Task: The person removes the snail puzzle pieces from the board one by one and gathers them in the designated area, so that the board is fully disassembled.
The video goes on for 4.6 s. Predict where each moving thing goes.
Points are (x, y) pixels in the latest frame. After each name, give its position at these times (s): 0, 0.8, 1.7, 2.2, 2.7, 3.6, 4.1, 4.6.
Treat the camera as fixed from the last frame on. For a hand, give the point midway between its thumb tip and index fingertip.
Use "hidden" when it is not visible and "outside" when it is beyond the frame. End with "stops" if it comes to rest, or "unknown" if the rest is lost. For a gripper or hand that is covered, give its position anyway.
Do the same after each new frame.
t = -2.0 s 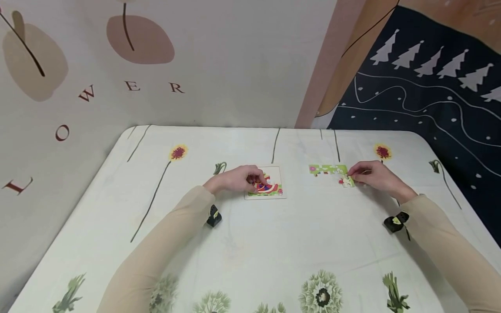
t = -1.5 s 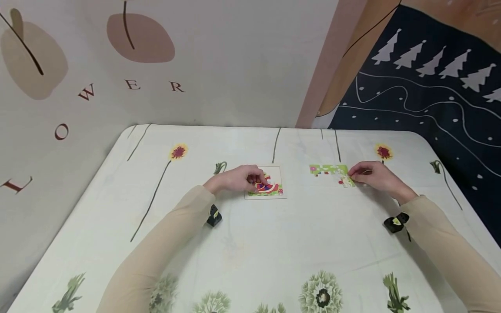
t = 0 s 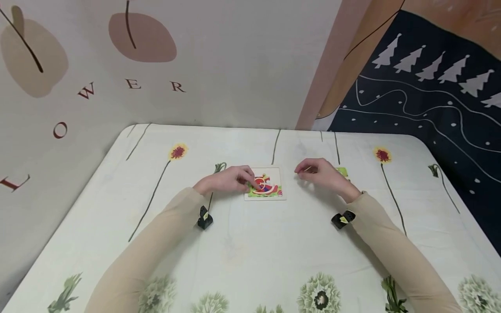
red and yellow puzzle center piece: (266, 182) (266, 182) (265, 181) (267, 178) (281, 177) (310, 178) (323, 178) (331, 180)
right hand: (291, 174) (263, 175) (259, 174) (263, 172) (276, 170) (306, 171) (318, 170) (325, 173)

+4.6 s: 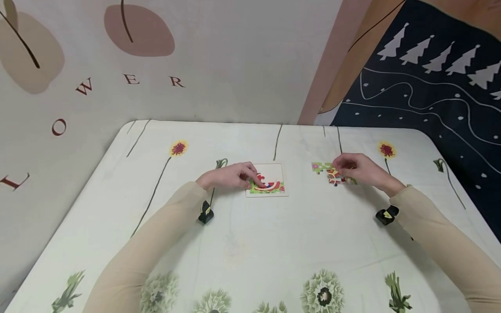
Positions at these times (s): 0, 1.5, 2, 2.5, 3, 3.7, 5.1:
right hand: (328, 169) (328, 176) (325, 182) (325, 180) (300, 174) (259, 173) (256, 169)

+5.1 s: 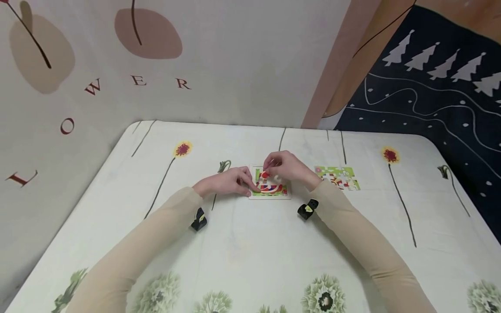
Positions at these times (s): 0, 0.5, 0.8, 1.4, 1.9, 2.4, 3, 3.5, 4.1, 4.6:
green and red puzzle edge piece: (263, 176) (278, 171) (296, 166) (317, 171) (323, 178) (325, 182) stops
left hand: (248, 194) (248, 194) (248, 194) (248, 193) (248, 193) (248, 193) (248, 193) (248, 193) (249, 193) (260, 190)
right hand: (259, 171) (275, 166) (293, 161) (313, 166) (319, 173) (320, 177) (319, 178) (319, 179) (319, 179) (306, 181)

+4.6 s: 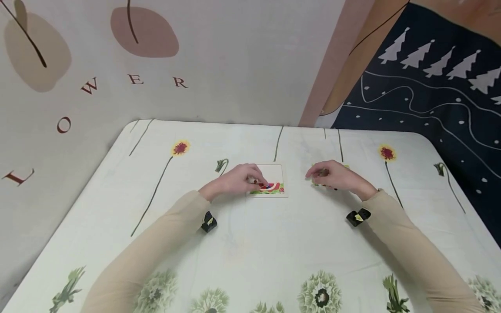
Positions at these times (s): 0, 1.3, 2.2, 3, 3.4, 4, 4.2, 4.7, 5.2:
green and red puzzle corner piece: (279, 189) (279, 187) (280, 185) (305, 186) (321, 183) (352, 186) (356, 188) (355, 192) (354, 193)
right hand: (303, 180) (275, 183) (277, 181) (301, 179) (317, 177) (347, 180) (351, 182) (350, 187) (348, 189)

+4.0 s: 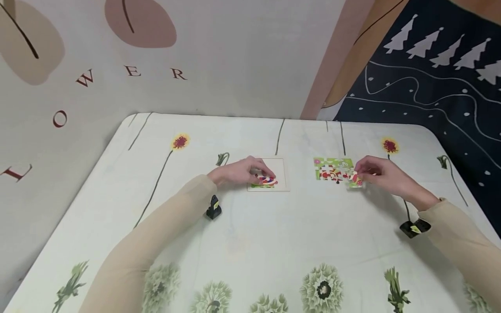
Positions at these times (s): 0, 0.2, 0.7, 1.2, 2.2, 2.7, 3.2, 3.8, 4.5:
left hand: (261, 181) (261, 181) (261, 180) (261, 181) (260, 180) (252, 178) stops
right hand: (350, 174) (354, 176) (352, 181) (350, 183) (345, 175) (323, 169) (297, 166) (271, 171) (264, 180)

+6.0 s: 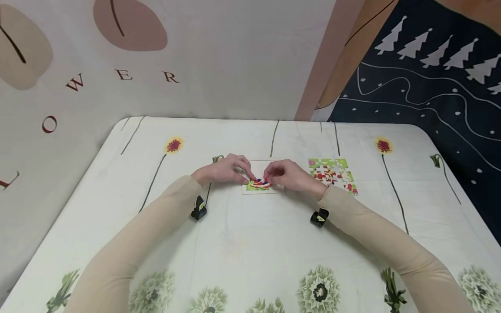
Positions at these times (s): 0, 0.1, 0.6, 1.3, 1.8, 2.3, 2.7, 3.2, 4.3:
striped snail shell puzzle piece: (262, 183) (263, 184) (278, 177) (305, 176) (317, 182) (329, 186) (334, 187) stops
right hand: (260, 180) (260, 179) (277, 172) (301, 171) (313, 177) (324, 181) (330, 183) (331, 186) (314, 179)

